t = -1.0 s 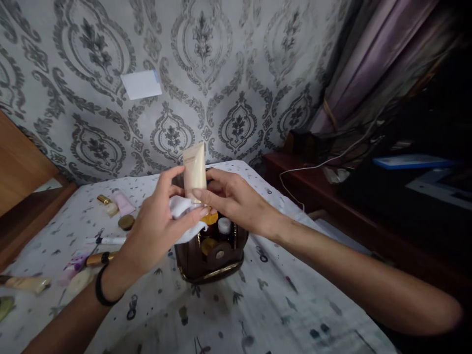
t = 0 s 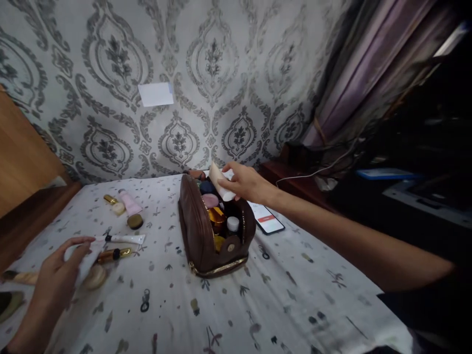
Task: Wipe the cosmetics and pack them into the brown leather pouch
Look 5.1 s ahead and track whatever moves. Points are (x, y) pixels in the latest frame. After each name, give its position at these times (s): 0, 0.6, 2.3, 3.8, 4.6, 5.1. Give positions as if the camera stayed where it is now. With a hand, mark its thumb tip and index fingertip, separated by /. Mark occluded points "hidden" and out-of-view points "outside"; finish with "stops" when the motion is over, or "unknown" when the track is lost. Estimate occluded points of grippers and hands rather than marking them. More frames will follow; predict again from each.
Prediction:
cream tube with white cap: (221, 183) (217, 176) hidden (251, 182) (243, 178) (242, 185)
white wipe: (79, 253) (75, 268) (170, 221) hidden (187, 231) hidden
right hand: (217, 181)/(220, 175) (214, 176)/(215, 167) unknown

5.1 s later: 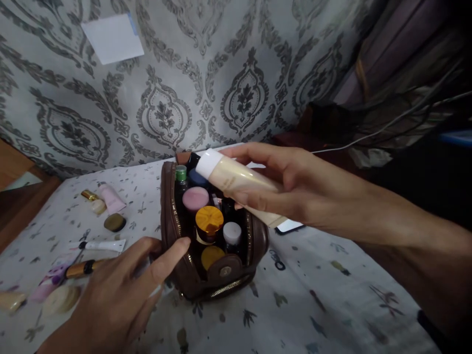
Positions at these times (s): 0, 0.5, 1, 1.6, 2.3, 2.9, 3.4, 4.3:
cream tube with white cap: (240, 185) (221, 192) (197, 198) (195, 196) (203, 182) (209, 207) (198, 240) (204, 233)
pink tube with silver cap: (111, 198) (111, 198) (111, 198) (111, 198) (111, 198) (111, 198) (111, 198) (97, 195)
left hand: (148, 268)/(184, 239) (150, 268)/(183, 238) (156, 268)/(188, 240) (154, 269)/(186, 239) (106, 204)/(120, 202) (106, 205)/(119, 202) (105, 206)/(119, 201) (102, 201)/(105, 189)
right hand: (225, 194)/(209, 167) (221, 202)/(228, 199) (196, 213)/(194, 204) (187, 213)/(178, 200) (194, 190)/(188, 164) (207, 212)/(193, 182) (199, 241)/(201, 248) (194, 221)/(193, 235)

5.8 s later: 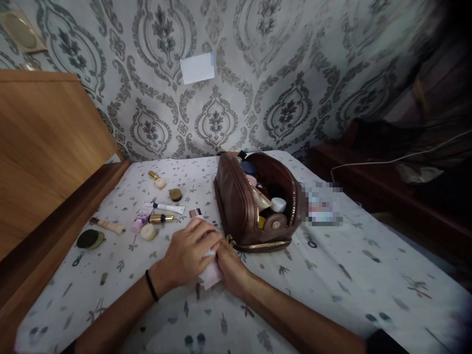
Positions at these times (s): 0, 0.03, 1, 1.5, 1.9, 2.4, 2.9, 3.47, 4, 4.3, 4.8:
white wipe: (208, 256) (206, 251) (188, 229) (173, 222) (166, 228) (179, 232) (177, 234) (184, 240) (174, 231) (173, 227) (186, 245)
pink tube with silver cap: (207, 263) (209, 266) (212, 256) (193, 247) (193, 251) (196, 239) (192, 240) (196, 236) (191, 240) (188, 234) (190, 228)
left hand: (215, 242)/(221, 239) (212, 236)/(218, 233) (194, 210)/(199, 217) (177, 204)/(175, 219) (180, 207)/(175, 215) (169, 206)/(190, 212) (177, 206)/(187, 216) (191, 214)/(193, 220) (172, 200)/(185, 212) (169, 198)/(179, 207) (193, 217)/(198, 221)
right hand: (204, 233)/(202, 239) (203, 233)/(201, 240) (204, 234)/(191, 254) (195, 252)/(193, 250) (200, 245)/(189, 256) (197, 240)/(191, 247) (198, 239)/(188, 245) (192, 257)/(195, 228) (201, 237)/(188, 247) (194, 254)/(189, 230) (194, 253)/(193, 222)

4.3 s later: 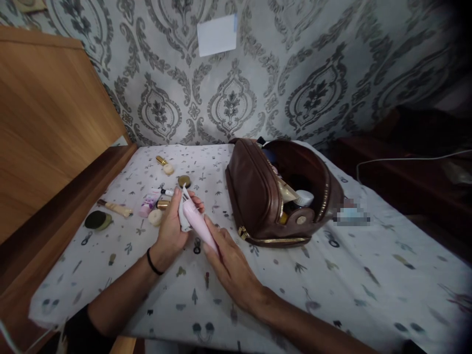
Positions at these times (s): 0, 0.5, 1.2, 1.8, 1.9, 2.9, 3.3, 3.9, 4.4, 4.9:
white wipe: (184, 214) (198, 234) (183, 219) (186, 223) (189, 224) (182, 221) (181, 238) (212, 234) (182, 198) (173, 198)
pink tube with silver cap: (198, 223) (202, 217) (202, 230) (204, 228) (205, 228) (197, 217) (204, 240) (176, 212) (199, 223) (191, 227)
left hand: (181, 184)/(191, 194) (208, 205)/(210, 210) (190, 191)/(193, 200) (193, 193)/(199, 201) (194, 194)/(199, 203) (198, 241)/(196, 234) (191, 261)/(190, 252) (216, 227)/(219, 215) (188, 194)/(190, 194) (179, 183)/(181, 197)
right hand: (205, 244)/(201, 218) (206, 243)/(206, 211) (216, 226)/(199, 223) (199, 251)/(203, 221) (200, 251)/(204, 221) (213, 237)/(218, 213) (213, 235)/(208, 230) (216, 233)/(218, 233) (213, 231)/(213, 235) (203, 246)/(199, 245)

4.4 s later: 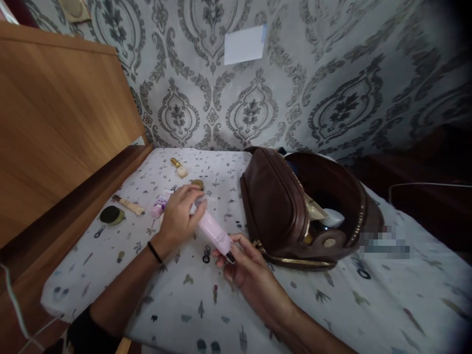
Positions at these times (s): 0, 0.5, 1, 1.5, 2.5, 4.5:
white wipe: (198, 204) (188, 202) (210, 229) (205, 198) hidden (190, 207)
pink tube with silver cap: (213, 231) (205, 235) (217, 252) (214, 239) (206, 232) (213, 232)
left hand: (204, 200)/(206, 199) (195, 188)/(195, 202) (222, 226)/(227, 227) (209, 210)/(216, 206) unknown
right hand: (230, 242)/(227, 247) (218, 258)/(211, 255) (223, 253)/(213, 255) (225, 253)/(215, 260) (221, 256)/(210, 256) (220, 258)/(214, 229)

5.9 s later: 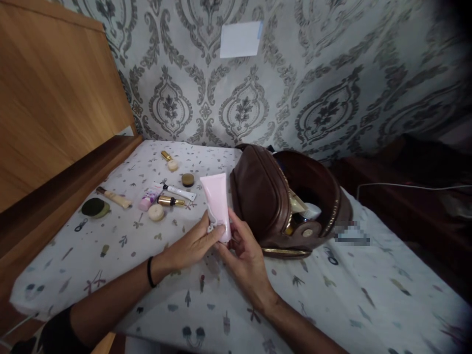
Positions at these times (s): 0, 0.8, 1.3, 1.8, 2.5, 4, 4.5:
white wipe: (212, 226) (188, 219) (207, 232) (192, 224) (193, 232) (201, 222) (196, 255)
pink tube with silver cap: (218, 205) (200, 213) (204, 204) (199, 213) (202, 210) (208, 255) (219, 235)
left hand: (225, 224)/(233, 212) (198, 191)/(199, 195) (223, 224)/(222, 216) (198, 191)/(206, 202) (202, 200)/(214, 208) (204, 202)/(214, 202) (222, 274)/(221, 252)
right hand: (212, 243)/(224, 210) (213, 244)/(211, 229) (227, 229)/(217, 221) (216, 235)/(205, 241) (211, 239)/(204, 243) (215, 234)/(218, 250) (224, 237)/(214, 238)

